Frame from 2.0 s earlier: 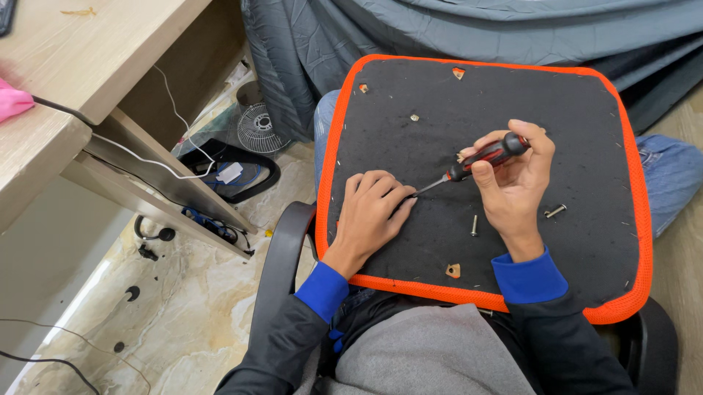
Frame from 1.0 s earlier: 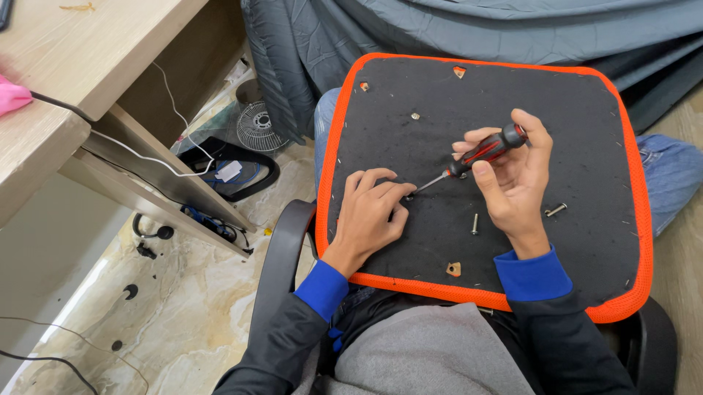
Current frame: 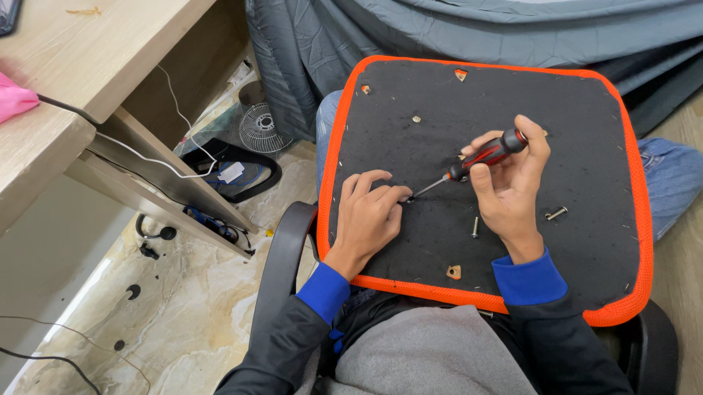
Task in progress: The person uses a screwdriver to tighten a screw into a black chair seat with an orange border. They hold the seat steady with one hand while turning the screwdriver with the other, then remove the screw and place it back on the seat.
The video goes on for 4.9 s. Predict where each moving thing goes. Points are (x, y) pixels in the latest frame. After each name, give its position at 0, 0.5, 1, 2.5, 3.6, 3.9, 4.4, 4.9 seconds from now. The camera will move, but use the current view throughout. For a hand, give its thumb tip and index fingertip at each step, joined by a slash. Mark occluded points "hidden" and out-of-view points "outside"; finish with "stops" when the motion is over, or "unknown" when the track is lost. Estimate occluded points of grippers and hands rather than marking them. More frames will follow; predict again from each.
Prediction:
left hand: (393, 202)/(406, 193) (392, 200)/(406, 191) (393, 201)/(406, 190) (413, 200)/(411, 194) (414, 201)/(412, 194) (413, 201)/(410, 193) (413, 200)/(411, 193) (428, 210)/(404, 159)

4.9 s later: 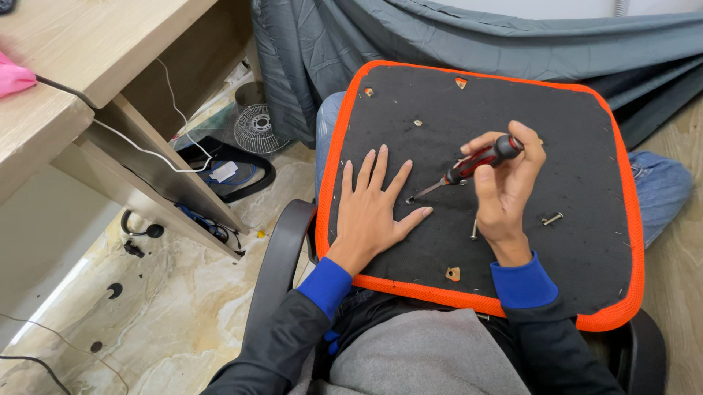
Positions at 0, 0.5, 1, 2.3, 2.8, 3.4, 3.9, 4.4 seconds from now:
red and black screwdriver: (471, 167) (470, 150) (472, 154) (471, 152) (476, 155) stops
left hand: (429, 211)/(407, 161) (425, 210)/(407, 160) (410, 209)/(408, 161) (409, 208)/(406, 162) (409, 207)/(400, 161) (409, 207)/(400, 163) (413, 203)/(407, 194) (414, 201)/(407, 195)
right hand: (472, 167)/(510, 129) (477, 153)/(508, 105) (470, 156)/(510, 112) (474, 156)/(512, 106) (473, 154)/(515, 109) (477, 161)/(520, 108) (471, 159)/(515, 114) (470, 162)/(517, 117)

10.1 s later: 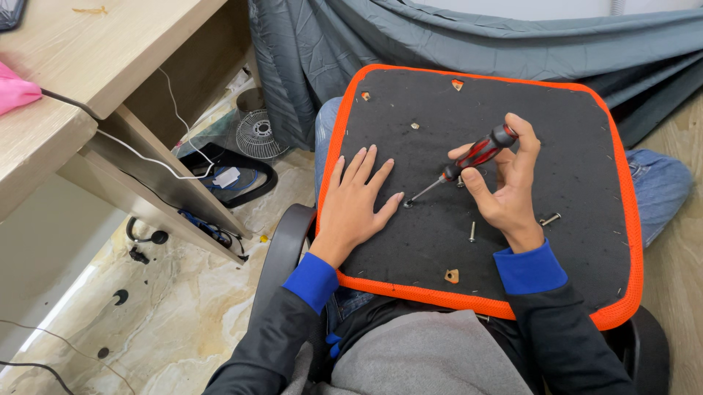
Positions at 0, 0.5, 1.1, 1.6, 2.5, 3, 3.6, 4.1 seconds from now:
right hand: (463, 170)/(505, 121) (461, 168)/(508, 120) (469, 163)/(511, 116) (468, 166)/(511, 119) (461, 166)/(511, 121) (476, 159)/(511, 115) (470, 162)/(509, 117) (466, 164)/(508, 121)

